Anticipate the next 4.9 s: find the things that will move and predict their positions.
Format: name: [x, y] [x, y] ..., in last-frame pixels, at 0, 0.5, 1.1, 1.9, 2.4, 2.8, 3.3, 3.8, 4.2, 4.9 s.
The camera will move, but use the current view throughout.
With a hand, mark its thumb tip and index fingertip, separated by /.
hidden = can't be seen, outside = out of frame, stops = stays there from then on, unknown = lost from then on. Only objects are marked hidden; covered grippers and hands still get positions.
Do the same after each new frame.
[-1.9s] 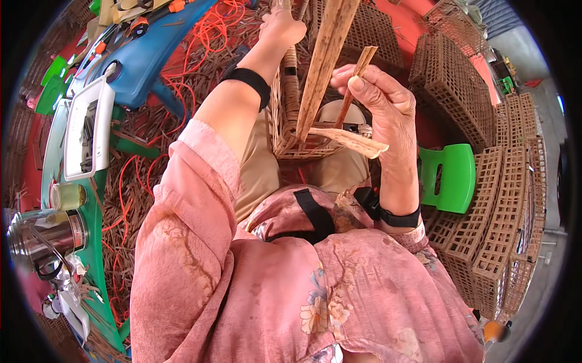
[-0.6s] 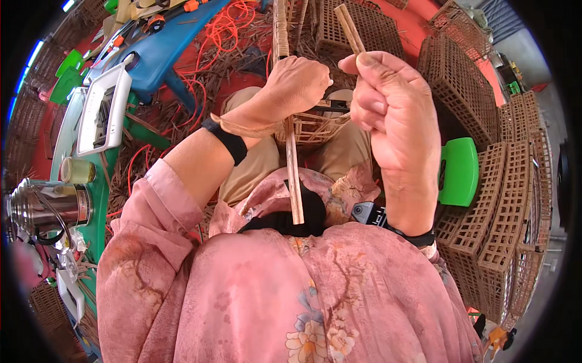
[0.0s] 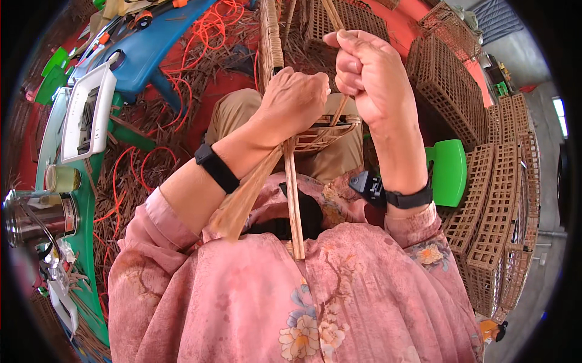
woven wicker basket frame: [305, 134] [313, 131] [278, 69] [299, 139] [269, 68] [294, 20] [281, 42] [275, 39] [273, 41] [267, 37]
left hand: [322, 91]/[316, 94] [313, 91]/[312, 87] [329, 108]/[337, 102] [330, 124]/[333, 112] [328, 118]/[331, 107] [327, 117]/[320, 108] [231, 283]/[236, 286] [239, 316]/[246, 312] [254, 326]/[259, 319] [248, 320]/[251, 313]
right hand: [339, 32]/[326, 40] [312, 38]/[302, 44] [288, 84]/[281, 90] [349, 105]/[331, 101] [321, 130]/[318, 105] [326, 129]/[318, 113] [327, 133]/[315, 125] [326, 134]/[313, 131] [325, 136]/[311, 132] [318, 132]/[305, 128]

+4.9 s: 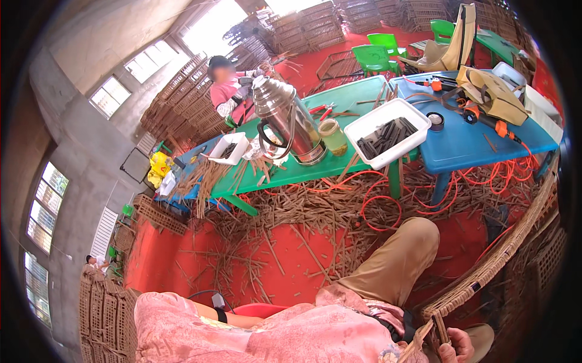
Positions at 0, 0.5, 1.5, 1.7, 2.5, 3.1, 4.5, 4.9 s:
woven wicker basket frame: [509, 254] [510, 256] [510, 259] [511, 260] [514, 259] [526, 251] stops
left hand: [271, 322]/[277, 324] [276, 318]/[281, 318] [293, 306]/[297, 303] [299, 303]/[303, 299] [328, 292]/[331, 288] [428, 321]/[456, 293] [441, 311]/[464, 277] [439, 311]/[466, 278]

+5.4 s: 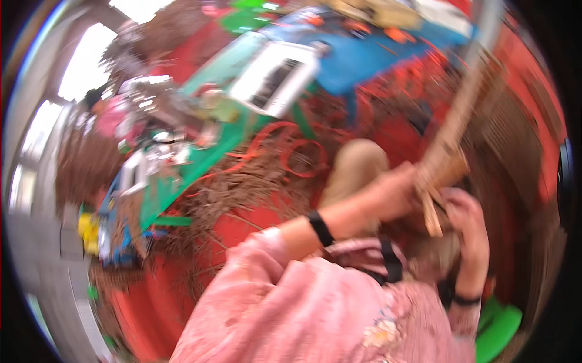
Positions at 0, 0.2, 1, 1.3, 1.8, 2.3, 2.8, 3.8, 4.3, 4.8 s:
woven wicker basket frame: [459, 127] [456, 152] [455, 164] [455, 166] [450, 164] [448, 166] [446, 165] [446, 164] [445, 165] [454, 166]
left hand: [424, 207]/[431, 184] [426, 180]/[429, 163] [427, 227]/[420, 222] [429, 221]/[424, 226] [430, 237]/[439, 229] [417, 216]/[421, 210] [417, 213]/[424, 202] [416, 205]/[420, 198] [419, 202]/[420, 195] [437, 195]/[444, 184]
right hand: [458, 215]/[446, 198] [448, 184]/[440, 172] [447, 197]/[440, 188] [448, 198]/[441, 186] stops

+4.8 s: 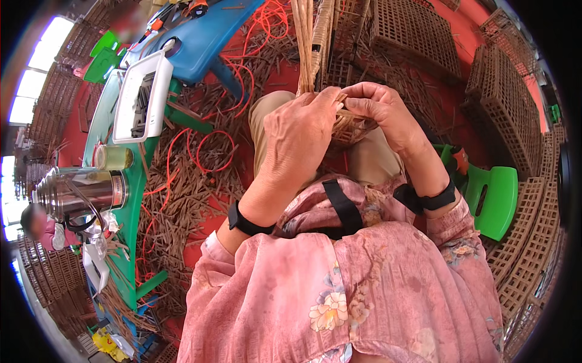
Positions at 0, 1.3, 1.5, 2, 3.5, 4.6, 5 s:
woven wicker basket frame: [332, 68] [331, 75] [330, 72] [335, 67] [334, 91] [334, 67] [333, 74]
left hand: [332, 107]/[332, 92] [266, 128]/[256, 113] [295, 139]/[292, 119] [320, 133]/[341, 123] [360, 66]/[348, 62] [349, 131]/[343, 123] [335, 127]/[342, 133]
right hand: [346, 101]/[339, 95] [344, 100]/[338, 97] [345, 102]/[334, 99] [342, 103]/[330, 99] [344, 120]/[360, 83] [348, 106]/[340, 97] [347, 104]/[341, 101]

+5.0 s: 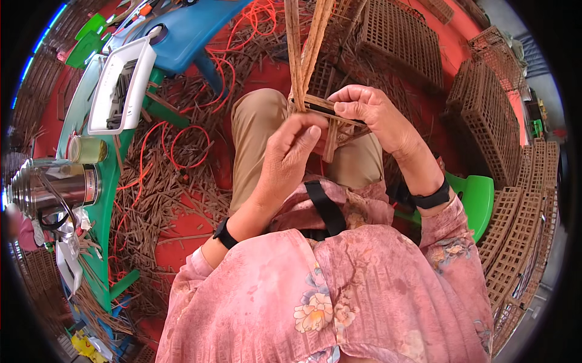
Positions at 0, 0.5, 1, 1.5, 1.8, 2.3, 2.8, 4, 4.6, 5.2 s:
woven wicker basket frame: [326, 77] [320, 81] [320, 76] [322, 74] [322, 73] [320, 76] [322, 77] [329, 70] [319, 95] [360, 60]
orange pneumatic staple gun: [443, 170] [443, 170] [443, 170] [443, 170] [443, 170] [443, 170] [443, 170] [443, 170] [443, 170] [430, 176]
left hand: [323, 131]/[329, 138] [314, 132]/[320, 134] [315, 126]/[317, 124] [310, 126]/[310, 119] [312, 124]/[312, 118] [312, 121]/[310, 116] [311, 121]/[303, 119] [312, 98]/[308, 98] [330, 82]/[321, 77] [339, 93]/[327, 89]
right hand: [336, 108]/[329, 105] [333, 108]/[328, 106] [333, 106]/[326, 103] [330, 104]/[324, 102] [330, 105]/[324, 102] [329, 102]/[324, 101] [331, 106]/[323, 103] [329, 109]/[315, 103] [339, 111]/[330, 90] [428, 180]/[441, 184]

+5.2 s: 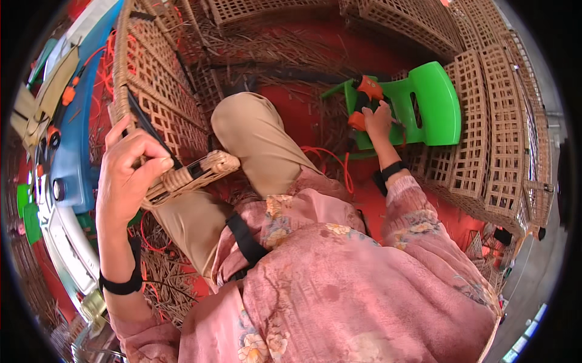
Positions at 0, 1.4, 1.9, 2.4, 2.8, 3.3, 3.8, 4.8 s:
woven wicker basket frame: [159, 104] [193, 163] [195, 165] [196, 164] [192, 166] [194, 160] [188, 76] [184, 65]
orange pneumatic staple gun: [364, 102] [266, 122] [222, 135] [208, 147] [185, 160] [315, 132] [355, 126] [362, 99]
left hand: [166, 159]/[156, 165] [191, 136]/[185, 132] [191, 128]/[188, 127] [189, 125]/[189, 125] [182, 133]/[187, 127] [185, 133]/[181, 131] [183, 174]/[174, 148] [166, 174]/[157, 160]
right hand: [365, 106]/[382, 99] [278, 222]/[280, 125] [235, 255]/[258, 175] [205, 248]/[249, 196] [189, 249]/[214, 181] [321, 215]/[323, 158] [352, 136]/[365, 114] [383, 120]/[388, 115]

